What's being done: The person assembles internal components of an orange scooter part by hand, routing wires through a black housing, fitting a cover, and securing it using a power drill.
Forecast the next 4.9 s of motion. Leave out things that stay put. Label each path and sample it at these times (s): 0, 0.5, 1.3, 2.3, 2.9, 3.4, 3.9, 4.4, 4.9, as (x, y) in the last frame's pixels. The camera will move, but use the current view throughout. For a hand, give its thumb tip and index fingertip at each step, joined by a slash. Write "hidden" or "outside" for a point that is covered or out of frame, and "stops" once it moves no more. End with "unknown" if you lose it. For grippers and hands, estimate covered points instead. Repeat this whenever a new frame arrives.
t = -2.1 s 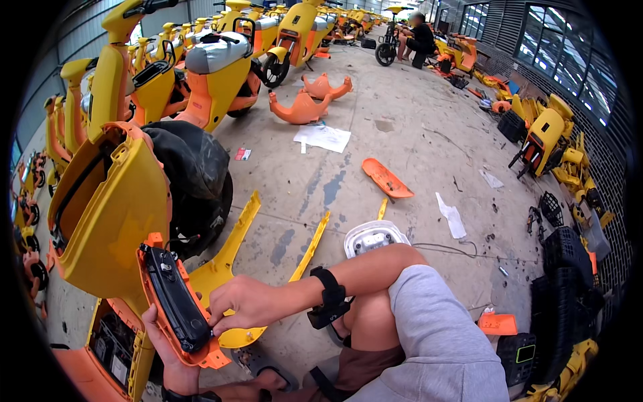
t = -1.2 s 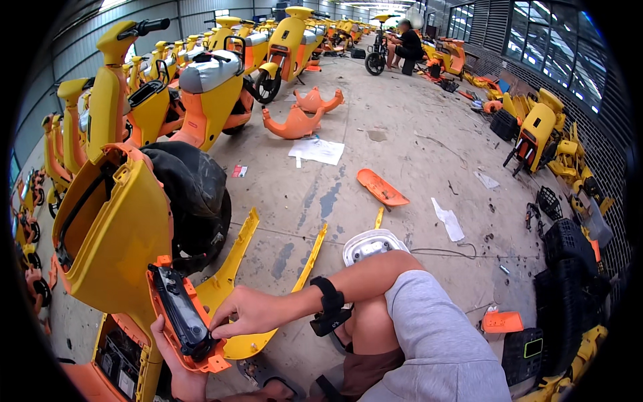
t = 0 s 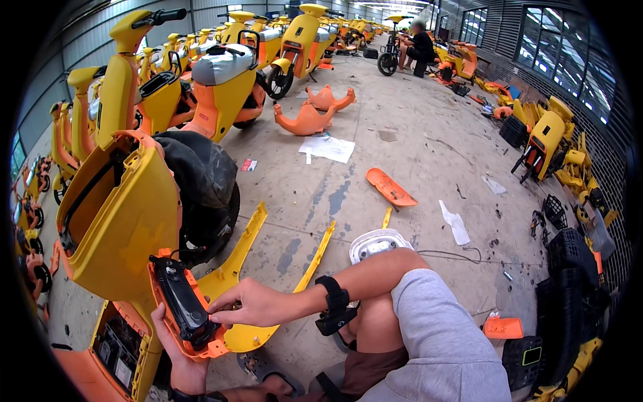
left hand: (158, 302)/(180, 288) (164, 301)/(187, 286) (161, 300)/(186, 287) (163, 297)/(190, 283) (167, 298)/(196, 289) (164, 296)/(190, 283) (166, 294)/(196, 283) stops
right hand: (217, 319)/(210, 314) (224, 326)/(224, 321) (224, 322)/(219, 318) (228, 318)/(224, 311) (231, 322)/(227, 314) (228, 321)/(221, 311) (230, 316)/(224, 307) (231, 317)/(225, 309) (234, 321)/(226, 312)

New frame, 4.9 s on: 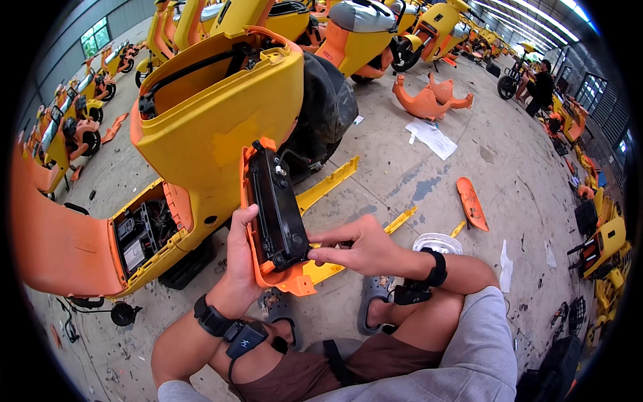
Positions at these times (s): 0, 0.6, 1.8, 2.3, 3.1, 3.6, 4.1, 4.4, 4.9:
orange cover with black light housing: (276, 213) (274, 213) (275, 210) (277, 216) (278, 245) (281, 243) (302, 248) (317, 245) (317, 255)
left hand: (249, 204)/(288, 205) (249, 205)/(290, 206) (250, 203)/(292, 205) (245, 211)/(301, 207) (235, 250)/(296, 244) (248, 252)/(291, 245) (292, 266)/(290, 231) (316, 261)/(302, 228) (314, 256)/(304, 233)
right hand: (314, 257)/(307, 244) (316, 259)/(308, 247) (312, 257)/(308, 245) (342, 194)/(329, 187) (347, 193)/(330, 190) (353, 191)/(343, 186) (334, 197)/(339, 187) (347, 189)/(350, 183) (347, 196)/(348, 188)

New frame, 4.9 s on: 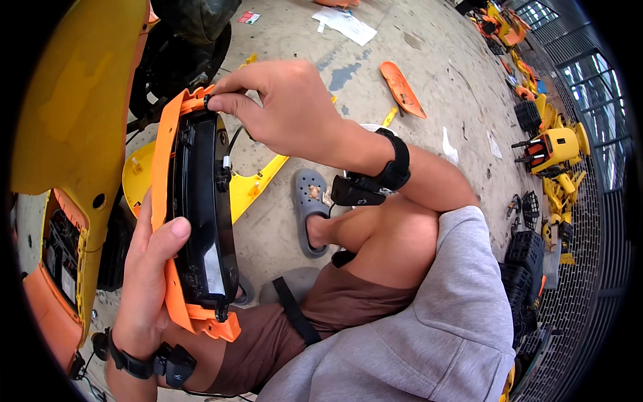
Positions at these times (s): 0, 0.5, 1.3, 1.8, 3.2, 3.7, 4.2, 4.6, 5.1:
orange cover with black light housing: (198, 209) (197, 216) (188, 213) (188, 213) (175, 207) (160, 182) (112, 198) (121, 205) (139, 212)
small dark screw: hidden hidden hidden hidden hidden hidden (175, 177) (174, 105) (172, 105)
left hand: (185, 221)/(178, 179) (183, 222)/(193, 186) (176, 220)/(178, 178) (176, 222)/(177, 179) (159, 212)/(180, 189) (119, 190)/(186, 167) (64, 214)/(140, 160) (69, 235)/(157, 178) (122, 285)/(161, 188)
right hand: (214, 103)/(217, 92) (231, 111)/(220, 101) (209, 112)/(210, 97) (208, 112)/(207, 95) (388, 170)/(388, 170) (330, 81)/(330, 73) (186, 180)/(151, 163) (187, 122)/(173, 95) (184, 117)/(174, 93)

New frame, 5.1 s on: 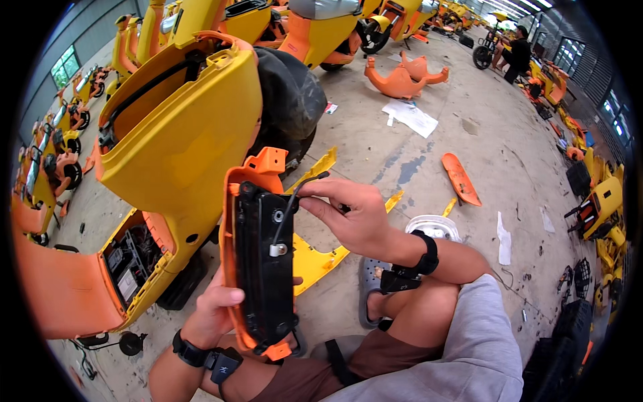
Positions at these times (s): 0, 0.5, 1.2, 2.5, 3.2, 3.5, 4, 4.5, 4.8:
orange cover with black light housing: (262, 256) (274, 274) (273, 277) (275, 291) (270, 277) (267, 274) (262, 279) (261, 275) (263, 271)
left hand: (242, 295)/(275, 246) (279, 280)/(272, 247) (284, 292)/(241, 226) (279, 330)/(238, 258) (263, 287)/(235, 231) (268, 270)/(236, 225) (270, 265)/(236, 223) (274, 268)/(235, 234) (270, 254)/(232, 232)
right hand: (305, 206)/(301, 190) (295, 231)/(290, 218) (303, 237)/(290, 230) (294, 270)/(279, 260) (292, 254)/(294, 247) (290, 254)/(290, 246) (285, 255)/(292, 253) (284, 292)/(286, 245) (279, 309)/(278, 234)

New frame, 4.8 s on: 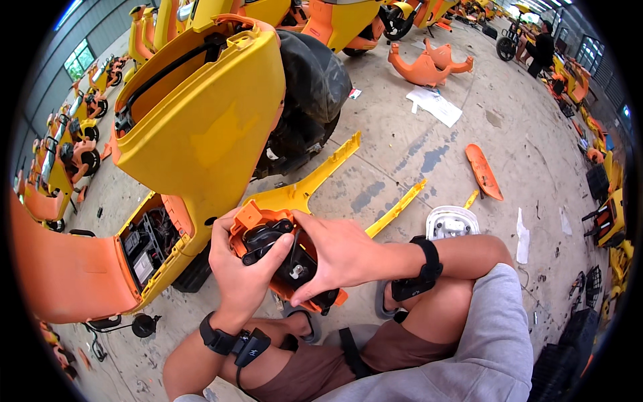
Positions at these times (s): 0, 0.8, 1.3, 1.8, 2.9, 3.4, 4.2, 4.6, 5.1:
orange cover with black light housing: (281, 256) (298, 260) (300, 260) (300, 273) (312, 280) (313, 281) (309, 283) (307, 278) (306, 271)
small dark screw: hidden hidden hidden hidden (297, 243) (313, 252) (310, 249) (312, 244) hidden
left hand: (290, 239)/(251, 216) (297, 279)/(269, 230) (289, 274)/(251, 229) (295, 284)/(273, 236) (302, 294)/(264, 237) (314, 298)/(283, 241) (319, 300)/(274, 236) (320, 291)/(279, 231) (319, 283)/(290, 228)
right hand: (296, 295)/(299, 219) (314, 284)/(307, 227) (347, 159)/(335, 156) (298, 194)/(293, 193) (312, 251)/(300, 241) (321, 259)/(316, 249) (318, 253)/(315, 242) (315, 245)/(316, 239) (306, 244)/(310, 239)

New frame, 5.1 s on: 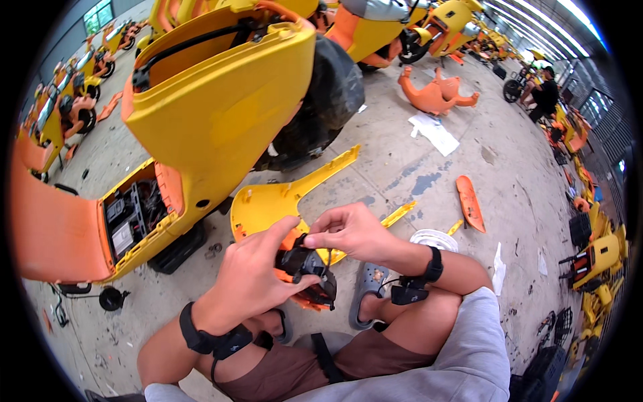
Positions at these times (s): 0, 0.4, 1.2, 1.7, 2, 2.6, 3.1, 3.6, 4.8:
orange cover with black light housing: (304, 266) (303, 263) (298, 266) (306, 263) (304, 263) (309, 272) (308, 277) (307, 282) (307, 273)
left hand: (313, 281)/(297, 221) (315, 274)/(289, 208) (315, 270)/(294, 211) (313, 280)/(285, 214) (311, 284)/(279, 213) (309, 291)/(273, 214) (307, 295)/(278, 218) (293, 292)/(245, 210) (294, 286)/(248, 208)
right hand: (306, 240)/(308, 237) (315, 234)/(315, 229) (308, 230)/(313, 230) (311, 238)/(310, 231) (314, 236)/(310, 228) (324, 246)/(307, 241) (324, 246)/(312, 237) (369, 182)/(364, 191) (444, 245)/(441, 244)

